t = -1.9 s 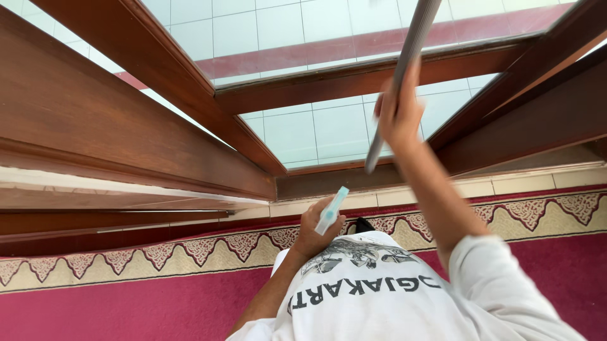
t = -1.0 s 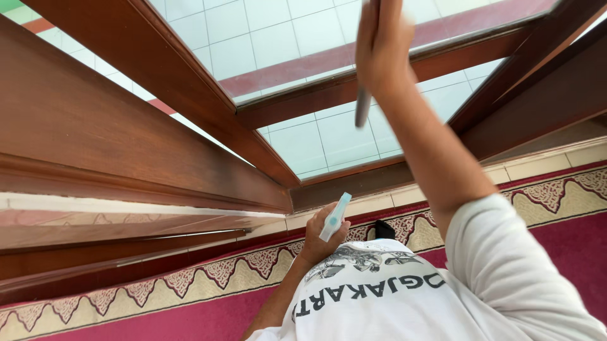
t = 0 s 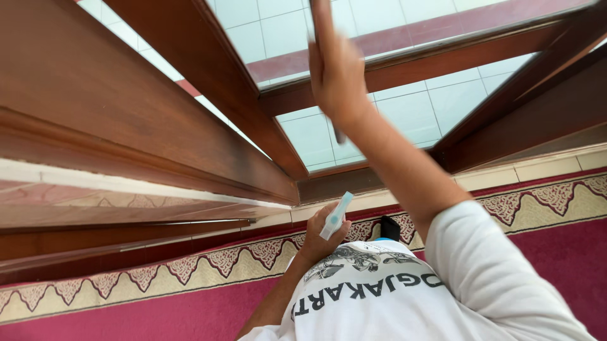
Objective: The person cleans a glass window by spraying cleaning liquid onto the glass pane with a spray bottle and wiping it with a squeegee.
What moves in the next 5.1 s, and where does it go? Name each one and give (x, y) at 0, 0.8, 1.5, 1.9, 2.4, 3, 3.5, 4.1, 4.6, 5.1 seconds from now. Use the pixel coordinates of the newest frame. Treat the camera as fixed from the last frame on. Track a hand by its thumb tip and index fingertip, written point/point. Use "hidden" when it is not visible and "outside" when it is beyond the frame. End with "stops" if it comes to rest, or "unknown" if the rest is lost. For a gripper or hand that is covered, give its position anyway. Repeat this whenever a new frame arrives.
pink squeegee with gray handle: (314, 14) (379, 25) (423, 13) (447, 100) (459, 69) (482, 13) (417, 109) (420, 44) (408, 21) (376, 113)
clear spray bottle of blue cleaner: (335, 218) (340, 219) (343, 214) (342, 212) (342, 211) (347, 211) (344, 212) (348, 212) stops
left hand: (347, 224)/(343, 203) (353, 223)/(348, 203) (358, 219)/(353, 198) (356, 216)/(353, 198) (357, 212)/(354, 203) (360, 213)/(356, 197) (357, 218)/(355, 200) (361, 220)/(359, 200) stops
right hand: (319, 56)/(329, 21) (379, 66)/(392, 33) (420, 4)/outside (432, 142)/(447, 123) unknown

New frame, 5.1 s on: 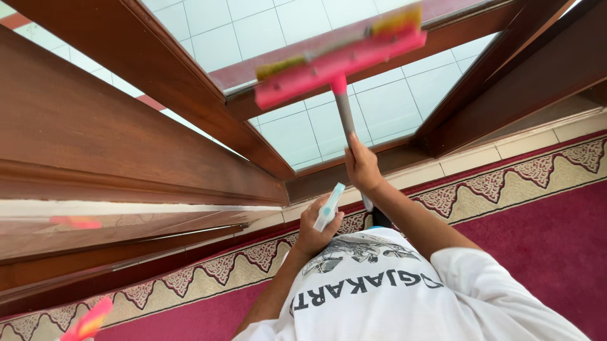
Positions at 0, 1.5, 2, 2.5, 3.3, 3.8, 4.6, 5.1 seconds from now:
pink squeegee with gray handle: (342, 102) (443, 96) (412, 112) (388, 125) (415, 209) (422, 208) (426, 202) (363, 122)
clear spray bottle of blue cleaner: (328, 209) (326, 222) (322, 237) (313, 244) (349, 150) (317, 149) (306, 141) (336, 331)
left hand: (341, 215)/(336, 194) (339, 222)/(330, 204) (337, 237)/(326, 217) (327, 243)/(315, 227) (355, 148)/(342, 135) (328, 142)/(321, 139) (317, 140)/(302, 130) outside/(330, 325)
right hand: (346, 145)/(351, 124) (419, 109)/(438, 90) (405, 124)/(419, 107) (401, 97)/(416, 75) (408, 241)/(413, 226) (413, 242)/(417, 228) (409, 230)/(413, 221) (352, 148)/(368, 133)

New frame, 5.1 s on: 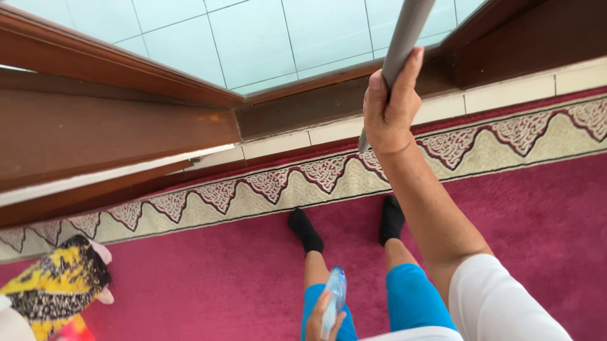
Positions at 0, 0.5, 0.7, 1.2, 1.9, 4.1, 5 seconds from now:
pink squeegee with gray handle: (413, 19) (395, 51) (373, 55) (318, 67) (276, 76) (424, 101) (454, 76)
clear spray bottle of blue cleaner: (334, 296) (338, 284) (337, 285) (335, 283) (337, 281) (312, 266) (321, 107)
left hand: (346, 312)/(328, 289) (346, 297)/(331, 281) (346, 297)/(332, 281) (345, 292)/(330, 279) (346, 290)/(332, 278) (320, 270)/(303, 256) (336, 97)/(328, 94)
right hand: (379, 78)/(420, 50) (381, 82)/(405, 64) (361, 69)/(387, 48) (312, 76)/(324, 57) (281, 94)/(280, 82) (458, 52)/(453, 64) (478, 18)/(466, 44)

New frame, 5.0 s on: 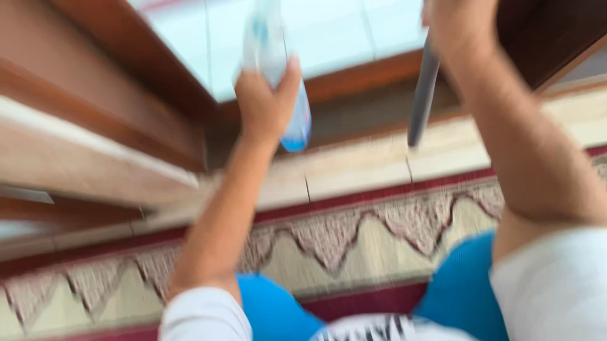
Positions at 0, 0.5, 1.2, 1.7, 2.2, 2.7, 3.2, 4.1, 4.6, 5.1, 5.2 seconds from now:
pink squeegee with gray handle: (430, 62) (435, 69) (456, 100) (365, 47) (348, 27) (325, 50) (405, 30) outside outside (426, 17) outside
clear spray bottle of blue cleaner: (280, 81) (271, 89) (257, 116) (214, 110) (198, 166) (221, 145) (244, 118) (329, 79) (330, 86) (326, 96) (328, 95)
left hand: (297, 64)/(288, 65) (277, 57)/(269, 43) (279, 107)/(267, 85) (248, 103)/(251, 101) (229, 173)/(204, 138) (253, 149)/(237, 119) (277, 124)/(262, 101) (358, 95)/(343, 43) (358, 92)/(345, 45) (354, 96)/(342, 62) (353, 95)/(341, 63)
right hand: outside/(434, 17) outside/(431, 12) (420, 15)/(423, 26) outside (346, 99)/(357, 70) (330, 120)/(339, 92) outside outside outside (422, 84)/(442, 51) (425, 73)/(445, 38)

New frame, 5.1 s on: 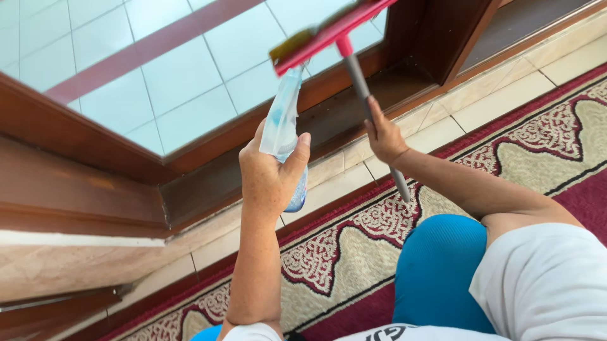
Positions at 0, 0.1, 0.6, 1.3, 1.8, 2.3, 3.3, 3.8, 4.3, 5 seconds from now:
pink squeegee with gray handle: (352, 64) (347, 44) (357, 29) (367, 41) (329, 41) (307, 80) outside (250, 34) (257, 83) (211, 6)
clear spray bottle of blue cleaner: (285, 140) (286, 139) (284, 132) (279, 129) (263, 127) (212, 137) (214, 146) (215, 145) (216, 147) (223, 146)
left hand: (308, 135)/(291, 111) (307, 134)/(290, 112) (305, 126)/(289, 105) (297, 120)/(282, 105) (285, 116)/(272, 111) (227, 108)/(197, 90) (231, 131)/(210, 113) (231, 130)/(211, 108) (235, 135)/(215, 113) (243, 134)/(230, 123)
right hand: (366, 116)/(372, 87) (365, 106)/(370, 77) (369, 89)/(378, 56) (377, 96)/(384, 65) outside/(320, 19) (308, 127)/(318, 101) outside (277, 94)/(270, 83) outside/(199, 10) (257, 92)/(245, 47)

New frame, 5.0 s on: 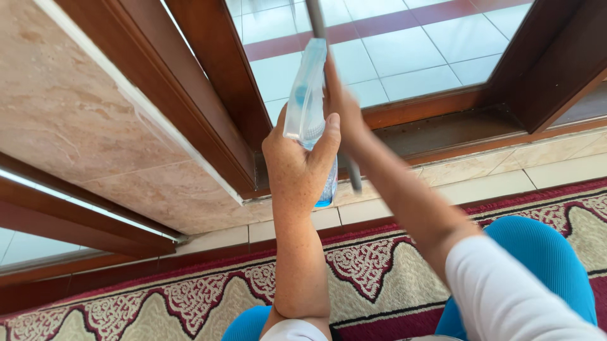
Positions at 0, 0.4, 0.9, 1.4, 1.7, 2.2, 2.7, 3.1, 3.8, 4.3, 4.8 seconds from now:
pink squeegee with gray handle: (316, 19) (320, 22) outside (340, 88) (348, 14) (409, 68) (406, 76) (381, 133) (404, 144) (353, 151) (350, 148)
clear spray bottle of blue cleaner: (311, 123) (311, 123) (320, 126) (321, 123) (329, 127) (329, 126) (332, 140) (329, 183) (324, 190) (330, 181) (334, 181)
left hand: (334, 117)/(323, 106) (332, 117)/(318, 99) (341, 123)/(324, 99) (346, 119)/(326, 92) (353, 123)/(335, 97) (352, 118)/(336, 101) (352, 133)/(339, 123) (344, 176)/(337, 169) (333, 174)/(320, 169) (342, 168)/(326, 156) (348, 168)/(335, 162)
right hand: (326, 99)/(330, 58) (321, 92)/(324, 67) (321, 17)/outside (329, 144)/(326, 131) (345, 40)/(346, 29) (422, 113)/(425, 85) (400, 86)/(406, 72) (393, 179)/(397, 153) (399, 154)/(412, 131) (348, 177)/(363, 158) (344, 155)/(354, 137)

